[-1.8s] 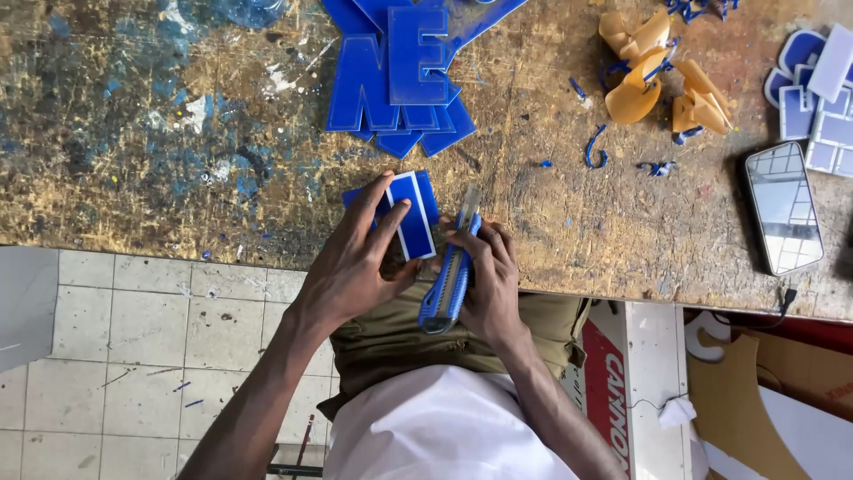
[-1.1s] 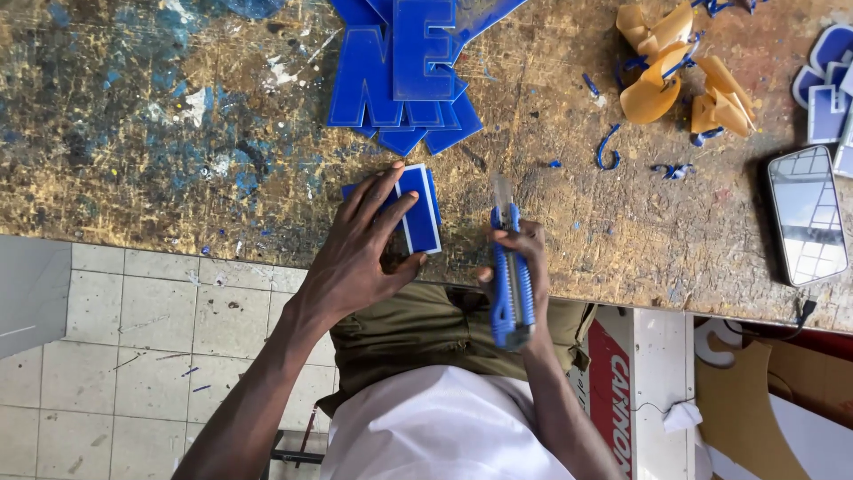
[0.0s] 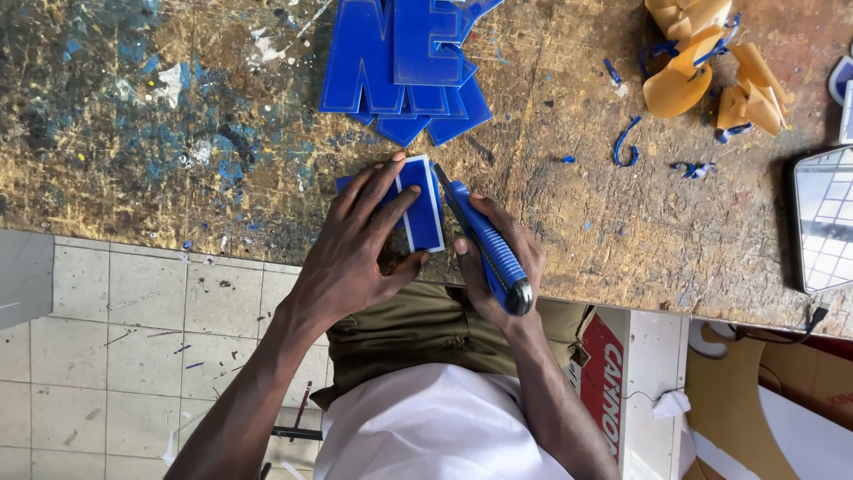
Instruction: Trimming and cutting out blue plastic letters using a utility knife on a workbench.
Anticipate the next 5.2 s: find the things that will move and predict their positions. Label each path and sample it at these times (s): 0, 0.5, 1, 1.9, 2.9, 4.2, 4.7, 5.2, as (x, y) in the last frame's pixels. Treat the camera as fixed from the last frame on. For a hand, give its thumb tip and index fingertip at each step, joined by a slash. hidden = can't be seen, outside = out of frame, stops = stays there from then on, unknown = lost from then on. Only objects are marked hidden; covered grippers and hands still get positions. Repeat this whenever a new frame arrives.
blue utility knife: (489, 245) (487, 246) (491, 240) (485, 242) (485, 227) (528, 300) (501, 261) (514, 267)
blue rectangular piece with white border: (421, 204) (422, 203) (422, 204) (419, 203) (417, 203) (411, 207) (378, 203) (319, 180)
left hand: (427, 252)/(422, 187) (426, 254)/(423, 187) (428, 252)/(420, 191) (425, 250)/(418, 190) (425, 251)/(418, 190) (421, 256)/(412, 190) (382, 268)/(353, 166) (337, 250)/(275, 142)
right hand: (461, 237)/(477, 200) (459, 235)/(474, 199) (465, 235)/(476, 196) (458, 238)/(468, 197) (454, 221)/(456, 182) (492, 294)/(519, 260) (499, 366)/(517, 229) (525, 283)/(538, 236)

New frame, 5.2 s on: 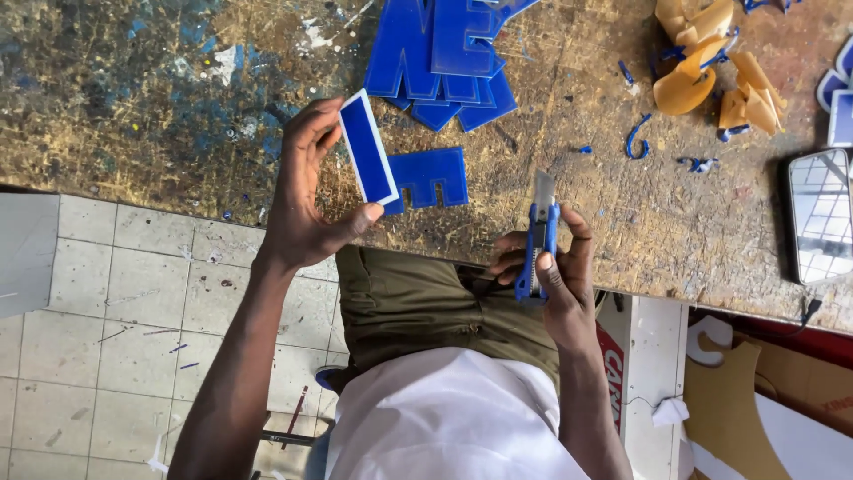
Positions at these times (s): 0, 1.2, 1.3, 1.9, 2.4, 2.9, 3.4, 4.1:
blue utility knife: (538, 243) (577, 263) (566, 280) (503, 246) (500, 246) (502, 238) (502, 234) (494, 238)
blue rectangular piece with white border: (368, 148) (431, 205) stops
left hand: (380, 214)/(331, 111) (429, 251)/(437, 188) (430, 251)/(438, 188) (429, 256)/(438, 192) (429, 253)/(437, 189) stops
right hand: (549, 257)/(561, 215) (538, 297)/(584, 235) (535, 281)/(550, 246) (478, 228)/(500, 224) (478, 229)/(495, 217) (475, 223)/(474, 192) (478, 220)/(467, 185) (466, 221)/(461, 191)

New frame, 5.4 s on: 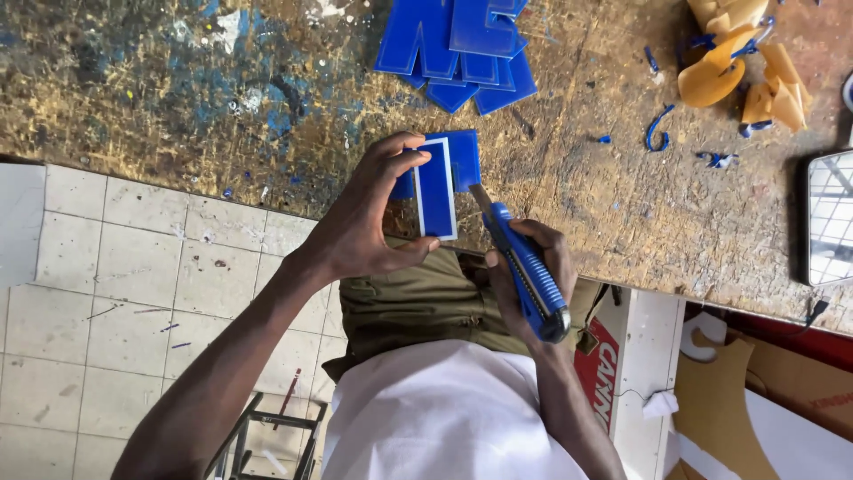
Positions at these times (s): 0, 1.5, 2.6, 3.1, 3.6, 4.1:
blue utility knife: (524, 267) (491, 235) (491, 235) (491, 233) (489, 235) (488, 261)
left hand: (434, 242)/(431, 158) (423, 242)/(433, 177) stops
right hand: (495, 249)/(519, 225) (471, 222)/(480, 199) (461, 223)/(475, 193) (460, 224)/(475, 192) (457, 223)/(472, 191) (458, 245)/(467, 221)

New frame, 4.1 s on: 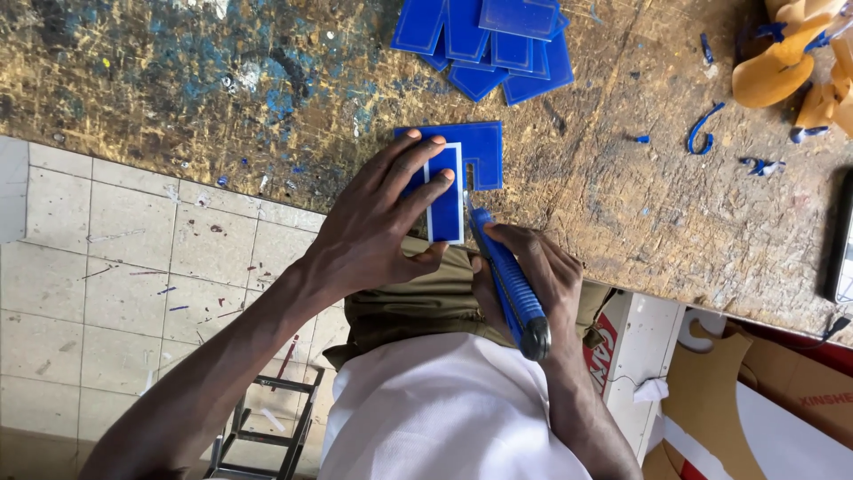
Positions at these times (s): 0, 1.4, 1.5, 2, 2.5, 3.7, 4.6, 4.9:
blue utility knife: (509, 277) (498, 245) (498, 245) (500, 243) (550, 241) (540, 236) stops
blue rectangular piece with white border: (444, 193) (423, 196) (423, 196) (428, 195) (474, 181) stops
blue plastic letter E: (449, 151) (449, 151) (449, 151) (449, 151) (502, 138) stops
left hand: (445, 239)/(450, 175) (427, 249)/(434, 181) (427, 251)/(433, 183) (430, 249)/(435, 185) (478, 236)/(483, 163) (465, 237)/(480, 171) stops
right hand: (477, 257)/(488, 231) (465, 236)/(492, 202) (466, 236)/(491, 202) (468, 233)/(490, 200) (517, 228)/(546, 198) (508, 222)/(536, 193) (506, 220)/(524, 182) (509, 217)/(524, 180)

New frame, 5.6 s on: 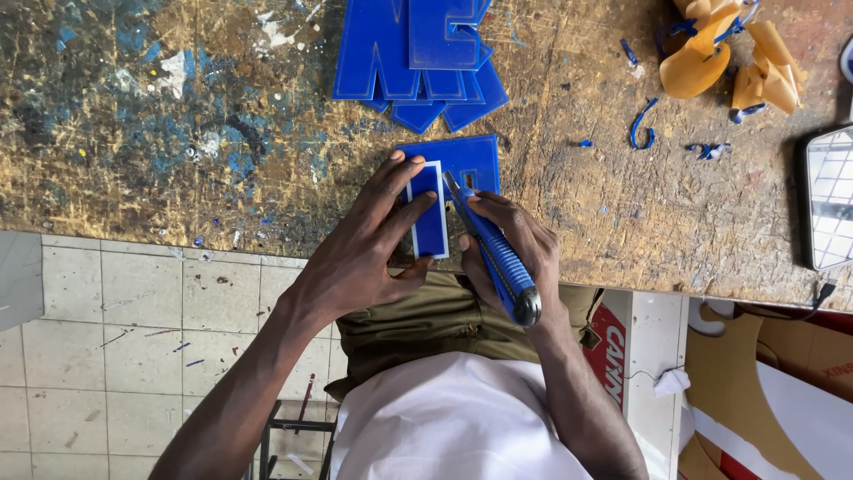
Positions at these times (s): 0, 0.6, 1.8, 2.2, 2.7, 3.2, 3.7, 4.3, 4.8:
blue utility knife: (496, 251) (493, 252) (534, 271) (538, 269) (511, 263) (488, 254) stops
blue rectangular piece with white border: (428, 209) (428, 209) (422, 208) (392, 208) (402, 217) (409, 215) stops
left hand: (431, 257)/(435, 197) (434, 255)/(436, 194) (427, 260)/(425, 186) (402, 263)/(382, 178) (408, 262)/(418, 202) (410, 263)/(420, 203) (412, 269)/(421, 203) (416, 265)/(422, 203) (418, 265)/(424, 205)
right hand: (464, 237)/(474, 204) (460, 239)/(469, 207) (506, 263)/(534, 234) (508, 264)/(536, 235) (478, 251)/(501, 226) (455, 237)/(472, 216) (458, 238)/(472, 222) (459, 238)/(462, 212) (458, 239)/(458, 211)

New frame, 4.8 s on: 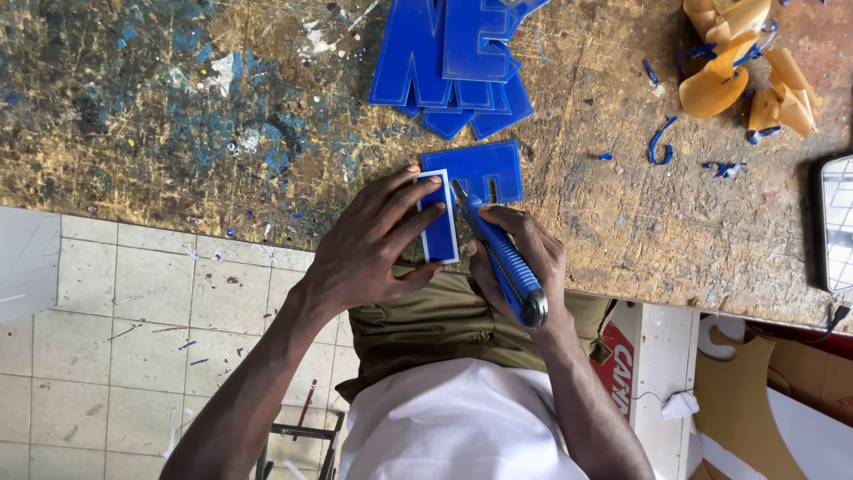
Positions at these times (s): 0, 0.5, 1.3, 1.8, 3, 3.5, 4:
blue utility knife: (504, 257) (501, 257) (498, 258) (495, 263) (573, 253) (589, 259) (599, 242)
blue rectangular piece with white border: (437, 217) (436, 217) (437, 219) (437, 218) (366, 186) stops
left hand: (438, 265)/(447, 207) (438, 263)/(448, 205) (437, 264)/(443, 208) (438, 266)/(442, 211) (370, 239)/(382, 162) (466, 235)/(486, 217) (493, 205)/(511, 206)
right hand: (480, 239)/(482, 212) (478, 238)/(479, 212) (471, 241)/(476, 214) (468, 246)/(474, 219) (596, 344)/(592, 231) (567, 264)/(588, 214) (567, 252)/(543, 227)

